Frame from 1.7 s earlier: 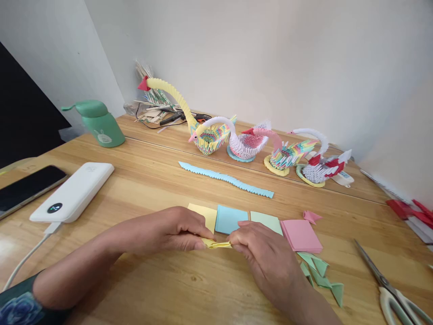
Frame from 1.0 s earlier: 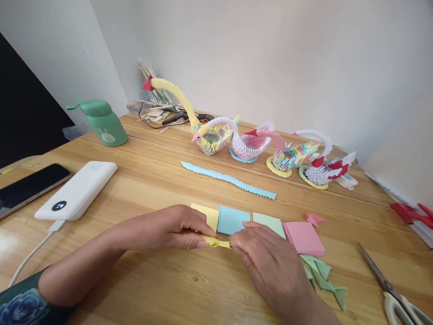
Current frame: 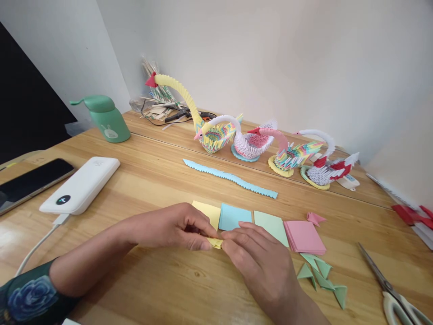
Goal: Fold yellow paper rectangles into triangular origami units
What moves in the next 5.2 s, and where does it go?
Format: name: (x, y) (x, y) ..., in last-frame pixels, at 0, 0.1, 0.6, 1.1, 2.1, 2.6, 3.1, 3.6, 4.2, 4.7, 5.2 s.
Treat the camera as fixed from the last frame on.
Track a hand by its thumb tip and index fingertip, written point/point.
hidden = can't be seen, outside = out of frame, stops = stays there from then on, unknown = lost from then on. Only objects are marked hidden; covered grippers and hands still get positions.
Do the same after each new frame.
yellow chain of origami units: (212, 242) (212, 239) (211, 233) (206, 220) (183, 190) stops
yellow paper sheet: (209, 213) (209, 213) (209, 213) (209, 213) (198, 220) (200, 226) (199, 227) (205, 222) (217, 212) (223, 232) (239, 217)
left hand: (213, 248)/(220, 252) (213, 247)/(220, 250) (215, 243)/(229, 238) (211, 225)/(219, 223) (203, 195)/(210, 196) (209, 211)/(213, 216) (211, 209)/(207, 219) (202, 222)/(205, 227) (203, 205)/(210, 210) (212, 194)/(229, 224) (238, 210)/(242, 224)
right hand: (235, 247)/(220, 248) (234, 246)/(218, 247) (226, 238)/(225, 236) (243, 221)/(234, 218) (216, 225)/(210, 230) (213, 231)/(213, 242) (213, 234)/(218, 245) (217, 227)/(219, 240) (229, 215)/(228, 227) (250, 222)/(230, 226) (251, 217)/(249, 223)

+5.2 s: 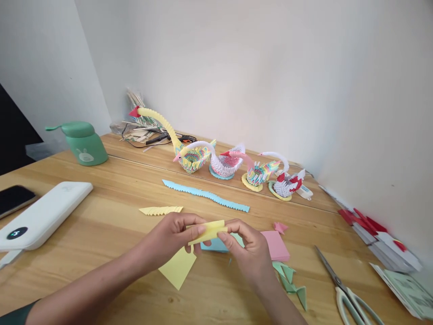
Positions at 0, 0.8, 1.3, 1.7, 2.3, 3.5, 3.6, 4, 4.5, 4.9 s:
yellow paper sheet: (208, 231) (207, 235) (206, 239) (209, 236) (212, 221) (204, 233) (206, 239) (209, 240) (214, 245) (212, 244)
left hand: (208, 225)/(214, 239) (210, 239)/(210, 249) (209, 241)/(207, 252) (211, 243)/(204, 251) (203, 218)/(200, 225) (205, 226)/(194, 244) (206, 231)/(196, 248) (202, 243)/(202, 262) (206, 246)/(205, 262) (205, 246)/(206, 256)
right hand: (222, 231)/(220, 237) (218, 230)/(217, 234) (215, 234)/(215, 232) (213, 236)/(212, 231) (222, 226)/(221, 215) (226, 233)/(217, 218) (224, 238)/(206, 240) (212, 243)/(210, 248) (213, 242)/(211, 238) (211, 243)/(214, 245)

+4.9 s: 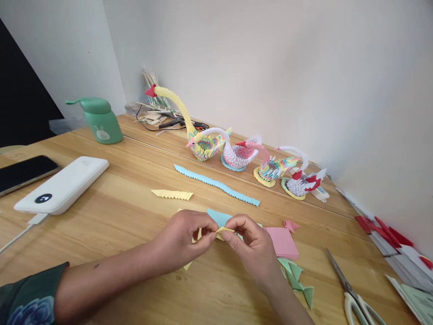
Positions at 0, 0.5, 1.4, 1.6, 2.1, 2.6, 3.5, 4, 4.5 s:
yellow paper sheet: (223, 232) (225, 233) (222, 233) (223, 233) (223, 233) (219, 237) (225, 235) (223, 227) (223, 222)
left hand: (215, 233)/(215, 243) (217, 232)/(214, 238) (220, 236)/(215, 244) (223, 235)/(213, 248) (215, 231)/(207, 246) (215, 242)/(200, 249) (215, 241)/(209, 251) (219, 234)/(205, 243) (222, 224)/(217, 225)
right hand: (222, 231)/(225, 233) (229, 231)/(228, 236) (227, 232)/(226, 238) (227, 231)/(227, 237) (228, 229)/(225, 235) (227, 228)/(224, 240) (230, 224)/(230, 237) (227, 225)/(225, 227) (233, 228)/(236, 204)

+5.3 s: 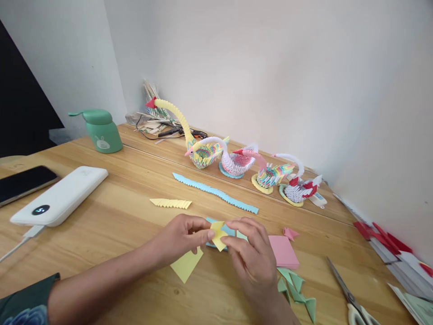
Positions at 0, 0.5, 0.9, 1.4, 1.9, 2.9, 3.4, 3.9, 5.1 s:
yellow paper sheet: (218, 235) (211, 227) (213, 230) (212, 231) (215, 230) (220, 233) (220, 232) (217, 239) (214, 241)
left hand: (218, 236)/(215, 245) (215, 232)/(213, 236) (218, 241)/(219, 241) (218, 240)/(218, 246) (218, 240)/(210, 242) (215, 228)/(210, 244) (218, 235)/(212, 245) (214, 231)/(207, 249) (216, 230)/(207, 247)
right hand: (234, 237)/(222, 241) (228, 234)/(220, 236) (225, 230)/(225, 237) (223, 232)/(221, 228) (218, 240)/(213, 233) (217, 239)/(215, 230) (220, 235)/(218, 223) (226, 234)/(223, 231) (232, 238)/(217, 236)

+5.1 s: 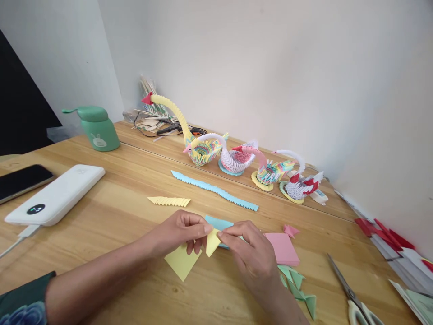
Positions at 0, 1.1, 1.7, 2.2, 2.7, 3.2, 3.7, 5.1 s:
yellow paper sheet: (213, 240) (216, 251) (220, 234) (221, 228) (228, 247) (222, 226) (214, 245) (209, 233)
left hand: (214, 229)/(205, 245) (213, 242)/(208, 254) (216, 228)/(213, 243) (217, 236)/(209, 250) (220, 253)/(206, 267) (217, 234)/(210, 250) (222, 240)/(213, 250) (216, 227)/(206, 238)
right hand: (231, 237)/(216, 235) (223, 236)/(222, 250) (247, 217)/(240, 228) (233, 223)/(232, 242) (231, 225)/(235, 245) (225, 228)/(224, 237) (230, 239)/(218, 242) (230, 232)/(225, 227)

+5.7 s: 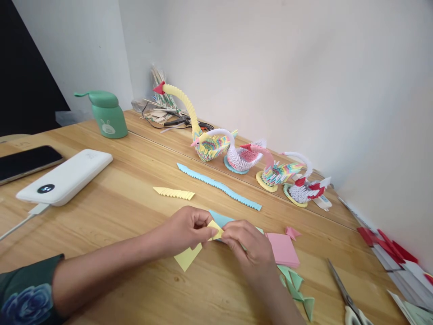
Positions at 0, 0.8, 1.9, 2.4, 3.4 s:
yellow paper sheet: (215, 230) (218, 229) (227, 231) (230, 230) (227, 233)
left hand: (220, 233)/(206, 240) (220, 230)/(208, 240) (219, 234)/(214, 246) (217, 231)/(217, 241) (217, 231)/(211, 240)
right hand: (227, 235)/(219, 241) (220, 231)/(216, 226) (228, 227)/(233, 246) (233, 222)/(238, 245) (227, 235)/(229, 253)

